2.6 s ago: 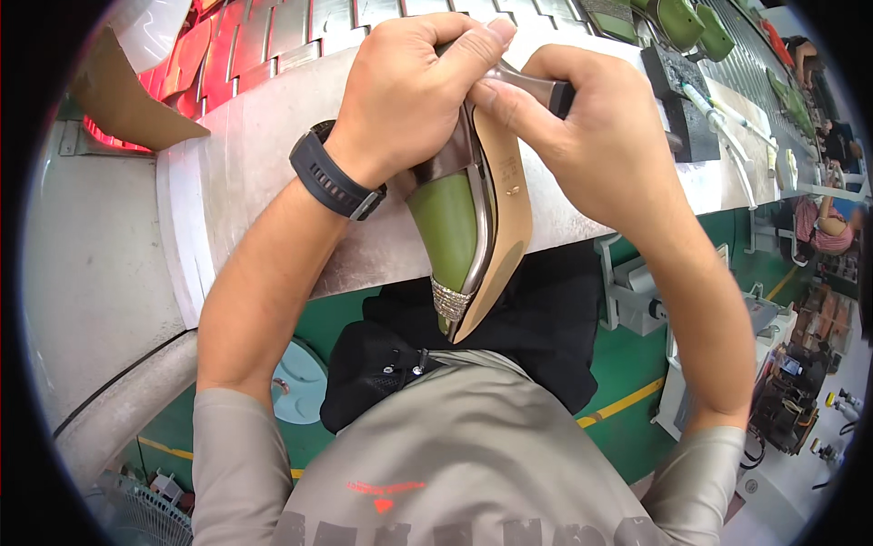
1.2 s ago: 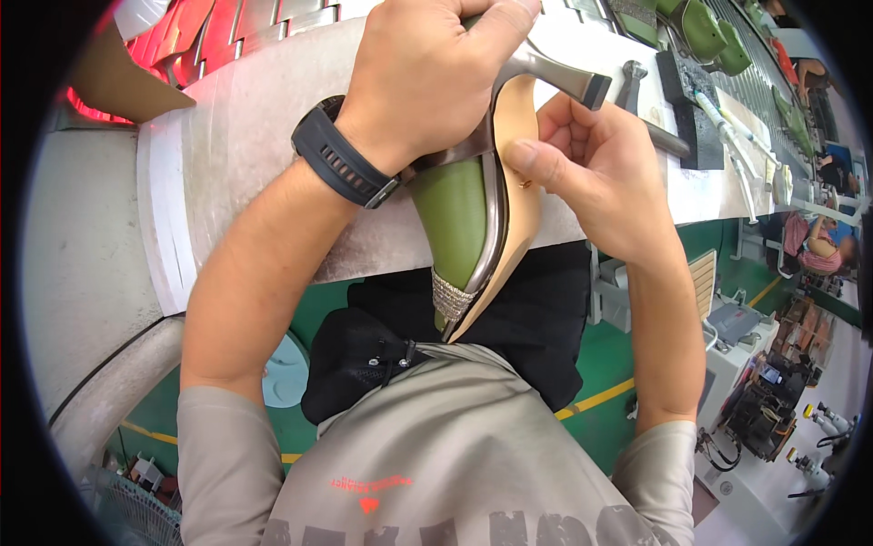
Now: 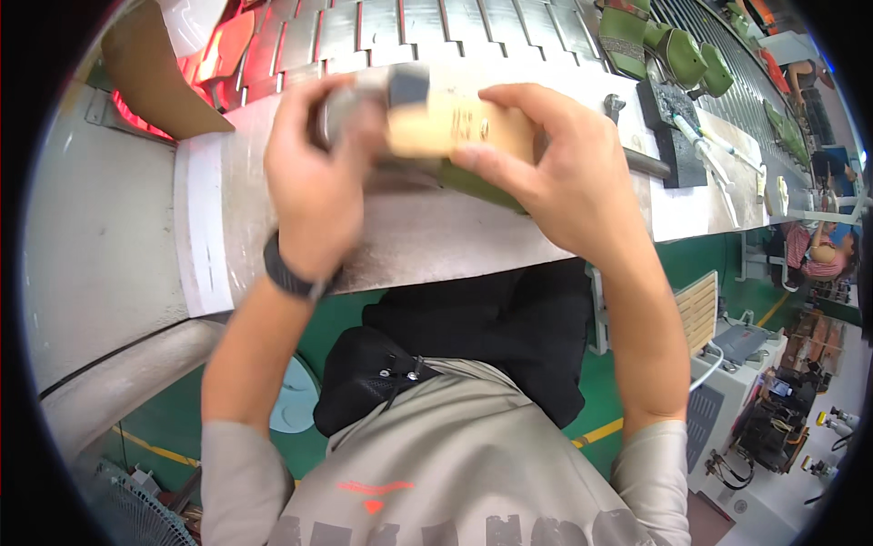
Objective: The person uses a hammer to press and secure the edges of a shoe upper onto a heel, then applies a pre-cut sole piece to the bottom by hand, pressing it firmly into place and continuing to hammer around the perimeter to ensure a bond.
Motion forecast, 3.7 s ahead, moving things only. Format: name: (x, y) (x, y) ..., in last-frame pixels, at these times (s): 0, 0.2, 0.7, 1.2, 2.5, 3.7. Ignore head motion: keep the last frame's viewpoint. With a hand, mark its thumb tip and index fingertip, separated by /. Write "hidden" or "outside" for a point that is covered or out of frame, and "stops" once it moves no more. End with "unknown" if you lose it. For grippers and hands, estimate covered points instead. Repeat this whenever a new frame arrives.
green high-heeled shoe on a last with tan sole: (443, 143) (444, 208) (448, 202) (440, 203) (471, 166) (504, 151)
dark cobbler's hammer: (630, 153) (630, 153) (630, 153) (630, 153) (630, 153) (665, 203)
left hand: (392, 108)/(363, 82) (436, 276)/(397, 180) (444, 273)/(426, 175) (448, 277)/(422, 195) (468, 253)/(433, 144) (517, 187)/(536, 73)
right hand: (469, 152)/(496, 99) (472, 228)/(478, 156) (455, 237)/(470, 156) (459, 240)/(471, 173) (569, 151)/(599, 95) (625, 210)/(631, 147)

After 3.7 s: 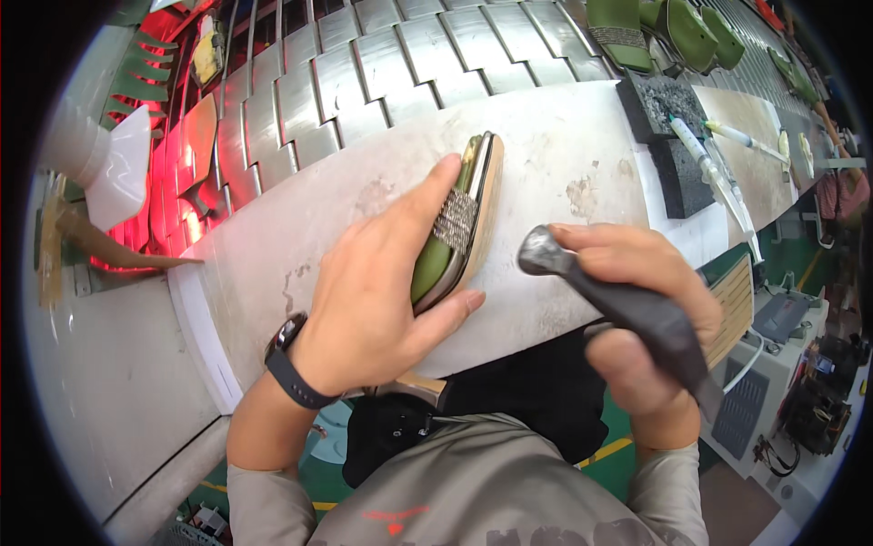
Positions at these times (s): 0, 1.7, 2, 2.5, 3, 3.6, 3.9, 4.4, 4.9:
green high-heeled shoe on a last with tan sole: (434, 266) (432, 278) (404, 293) (406, 288) (419, 288) (441, 265) (454, 261) (458, 258) (448, 268)
dark cobbler's hammer: (634, 317) (491, 414) (504, 403) (472, 437) (485, 421) (682, 311) (605, 266) (599, 266) (600, 249)
left hand: (465, 293)/(453, 151) (445, 303)/(431, 165) (404, 288)/(399, 211) (411, 290)/(403, 218) (413, 269)/(411, 217) (470, 281)/(436, 163) (474, 275)/(453, 160) (477, 280)/(455, 166) (465, 284)/(444, 171)
right hand: (569, 346)/(582, 251) (435, 376)/(433, 340) (450, 370)/(449, 339) (428, 408)/(411, 377) (447, 395)/(441, 360) (665, 314)/(692, 236) (529, 247)/(535, 206) (519, 261)/(523, 213) (520, 252)/(516, 210)

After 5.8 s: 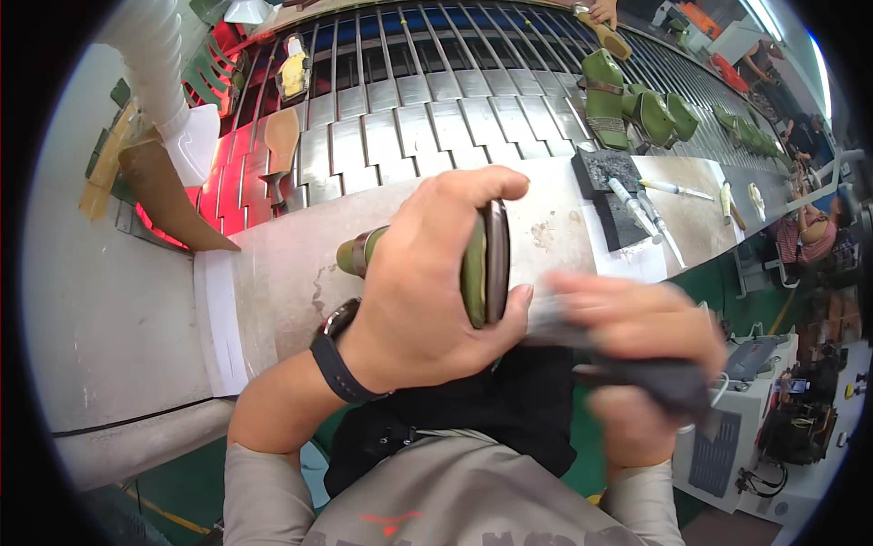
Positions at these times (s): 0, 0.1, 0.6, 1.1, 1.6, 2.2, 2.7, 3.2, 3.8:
green high-heeled shoe on a last with tan sole: (457, 262) (458, 269) (378, 312) (393, 312) (382, 300) (386, 306) (385, 297) (394, 293) (399, 303)
dark cobbler's hammer: (641, 371) (617, 372) (561, 403) (525, 380) (529, 373) (509, 471) (529, 393) (523, 288) (510, 254)
left hand: (507, 282)/(511, 171) (500, 289)/(504, 188) (484, 394)/(424, 375) (449, 373)/(414, 346) (426, 368)/(422, 355) (452, 373)/(420, 344) (431, 364)/(426, 347) (443, 382)/(436, 366) (450, 391)/(446, 376)
right hand: (583, 394)/(602, 323) (548, 395)/(559, 326) (496, 421)/(483, 382) (489, 383)/(485, 354) (473, 377)/(459, 348) (458, 447)/(447, 425) (474, 389)/(470, 351) (463, 304)/(461, 293) (445, 266)/(443, 253)

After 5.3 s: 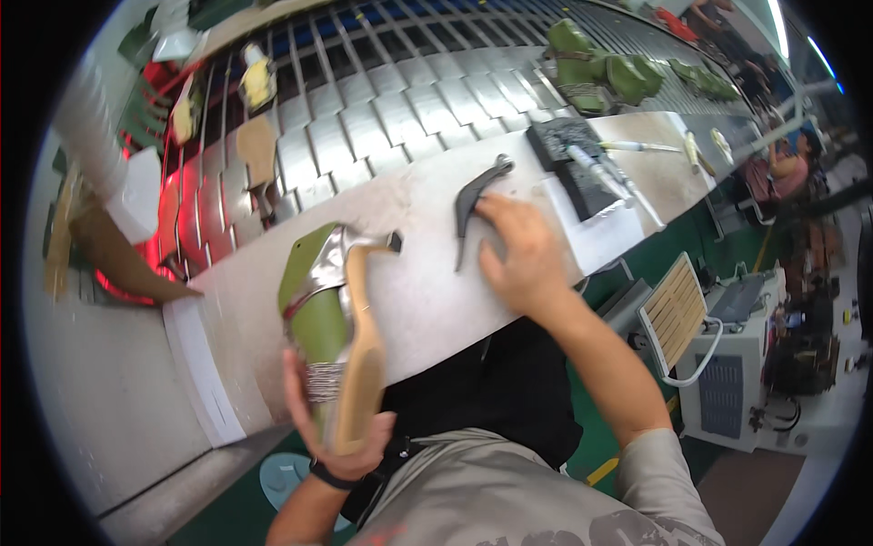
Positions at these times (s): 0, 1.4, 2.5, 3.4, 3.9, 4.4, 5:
green high-heeled shoe on a last with tan sole: (334, 321) (411, 88) (443, 79) stops
dark cobbler's hammer: (473, 205) (479, 223) stops
tan sole with metallic heel: (258, 160) (258, 160) (258, 160) (258, 160) (286, 153) (330, 135) (309, 123)
green last with strapped upper and glued bottom: (258, 78) (258, 78) (258, 78) (258, 78) (258, 78) (269, 77) (228, 83)
left hand: (384, 411)/(296, 359) (348, 285)/(343, 262) (349, 289)/(342, 263) (363, 294)/(351, 267) (351, 303)/(342, 274) (263, 90)/(234, 87) (246, 102)/(235, 94)
right hand: (489, 238)/(485, 200) (408, 117)/(436, 113) (420, 149)/(438, 155) (368, 163)/(375, 152) (313, 158)/(319, 155) (339, 160)/(339, 165) (347, 147)/(336, 132)

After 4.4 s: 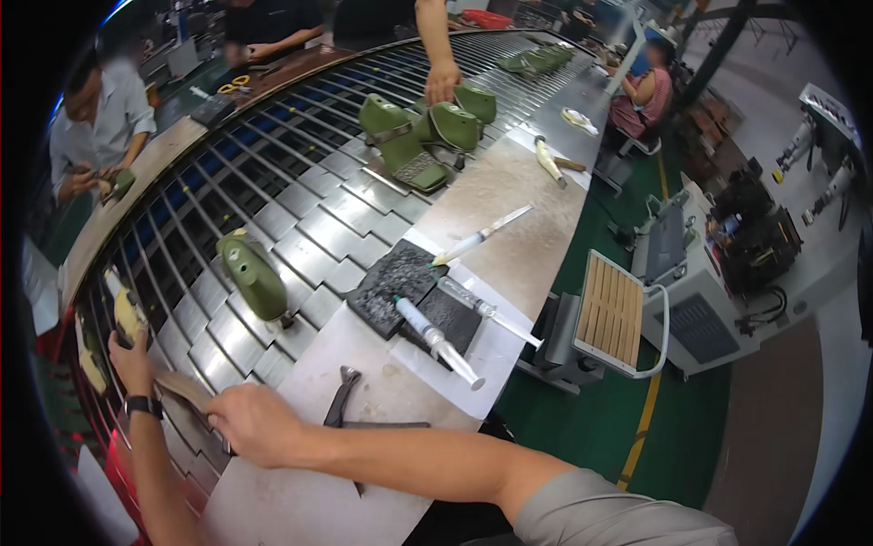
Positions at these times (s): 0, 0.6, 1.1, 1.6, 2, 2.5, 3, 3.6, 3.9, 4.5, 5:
tan sole with metallic heel: (191, 396) (169, 391) (228, 435) (279, 471) (268, 469) (265, 473) (266, 482) (272, 476) (284, 492) (385, 537) outside
green last with strapped upper and glued bottom: (125, 311) (99, 329) outside outside outside (254, 545) outside outside outside hidden outside
left hand: (127, 328)/(105, 331) (122, 340)/(110, 331) outside outside outside outside outside outside outside unknown
right hand: (212, 422)/(216, 420) (211, 401)/(195, 385) (248, 478)/(229, 444) (325, 500)/(328, 479) (276, 513)/(299, 501) (278, 526)/(309, 520) (285, 529)/(305, 521) (293, 517)/(318, 519) (338, 525)/(332, 504) (474, 545)/(440, 530) outside

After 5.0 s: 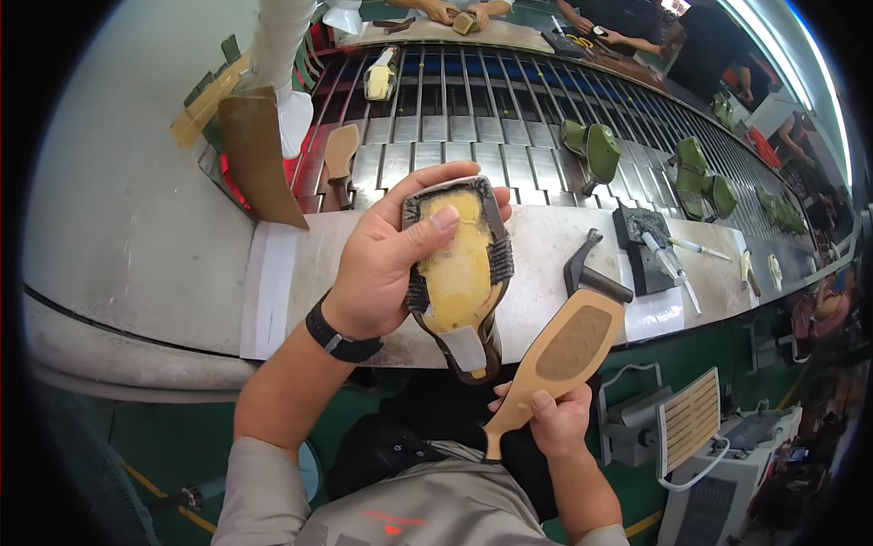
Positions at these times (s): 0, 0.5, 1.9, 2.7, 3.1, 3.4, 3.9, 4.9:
tan sole with metallic heel: (557, 366) (491, 367) (512, 365) (590, 299) (588, 298) (538, 336) (456, 374) (475, 329)
green last with strapped upper and glued bottom: (458, 276) (451, 301) (518, 307) (544, 298) (538, 298) (507, 295) (467, 334) (484, 276)
left hand: (455, 208)/(472, 162) (438, 357)/(502, 241) (479, 290)/(536, 256) (584, 222)/(603, 202) (578, 267)/(592, 201) (520, 290)/(549, 244) (458, 321)/(456, 298) (449, 322)/(460, 304)
right hand: (533, 385)/(522, 366) (483, 376)/(458, 383) (508, 372)/(471, 388) (606, 276)/(561, 285) (600, 282)/(560, 287) (556, 354)/(537, 366) (465, 397)/(477, 408) (486, 328)/(501, 317)

